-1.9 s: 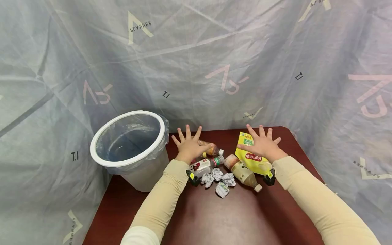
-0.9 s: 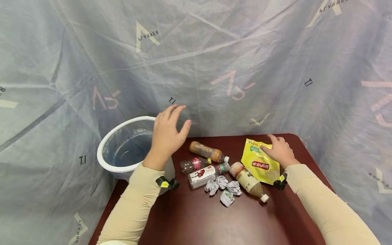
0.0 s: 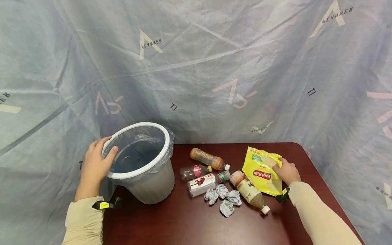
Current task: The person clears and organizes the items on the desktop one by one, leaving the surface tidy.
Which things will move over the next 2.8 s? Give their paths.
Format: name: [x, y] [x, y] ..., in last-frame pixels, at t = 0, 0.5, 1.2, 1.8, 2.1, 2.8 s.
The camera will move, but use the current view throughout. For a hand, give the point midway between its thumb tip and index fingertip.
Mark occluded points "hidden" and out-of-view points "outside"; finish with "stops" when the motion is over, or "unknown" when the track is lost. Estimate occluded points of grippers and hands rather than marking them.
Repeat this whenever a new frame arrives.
white trash bin with plastic liner: [142, 163] [142, 163] [149, 162] [152, 162] [154, 162] hidden
yellow Lay's chip bag: [262, 171] [262, 172] [264, 176] [270, 159] [268, 149] [244, 123]
left hand: [112, 141] [110, 149] [121, 147] [126, 147] [129, 146] unknown
right hand: [278, 164] [277, 171] [281, 170] [287, 151] [284, 138] [259, 109]

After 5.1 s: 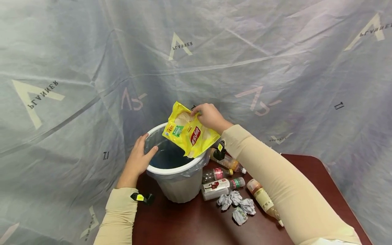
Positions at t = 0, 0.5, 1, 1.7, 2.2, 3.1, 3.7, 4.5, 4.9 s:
yellow Lay's chip bag: [190, 132] [187, 141] [184, 148] [181, 154] [182, 156] stops
right hand: [196, 116] [190, 126] [188, 137] [192, 156] [191, 156] [215, 120] [238, 138] [244, 166] [244, 170]

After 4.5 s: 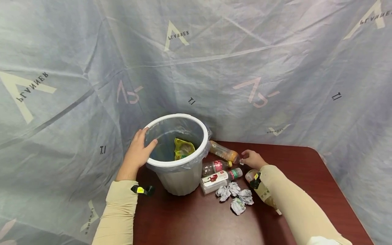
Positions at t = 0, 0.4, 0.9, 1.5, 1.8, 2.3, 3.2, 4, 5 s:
orange-label bottle with white cap: [225, 152] [225, 153] [225, 152] [227, 134] [226, 124] [224, 110] [195, 113] [184, 136] [188, 149]
right hand: [242, 158] [243, 162] [242, 158] [249, 136] [251, 125] [250, 108] [222, 101] [191, 119] [187, 140]

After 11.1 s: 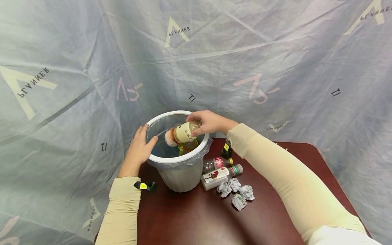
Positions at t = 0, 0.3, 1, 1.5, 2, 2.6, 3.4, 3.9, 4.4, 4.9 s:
cream-label tea bottle: [183, 133] [184, 143] hidden hidden hidden hidden hidden hidden hidden hidden
clear bottle with red label and yellow cap: [217, 163] [217, 163] [217, 163] [217, 163] [217, 163] [217, 163] [217, 163] [218, 163] [218, 163] [225, 155]
right hand: [189, 128] [186, 138] [188, 149] [186, 140] [201, 113] [225, 118] [228, 148] [228, 159] [229, 162] [236, 153]

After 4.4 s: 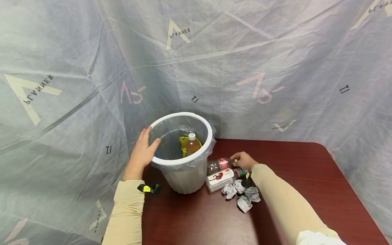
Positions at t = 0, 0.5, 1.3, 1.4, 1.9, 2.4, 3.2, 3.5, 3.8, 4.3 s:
clear bottle with red label and yellow cap: [222, 164] [228, 156] [239, 130] [239, 127] [233, 112] [218, 111] [198, 126] [196, 135] [193, 142] [191, 146]
right hand: [233, 163] [240, 154] [254, 127] [254, 124] [249, 109] [234, 104] [208, 113] [200, 120] [194, 130] [191, 143]

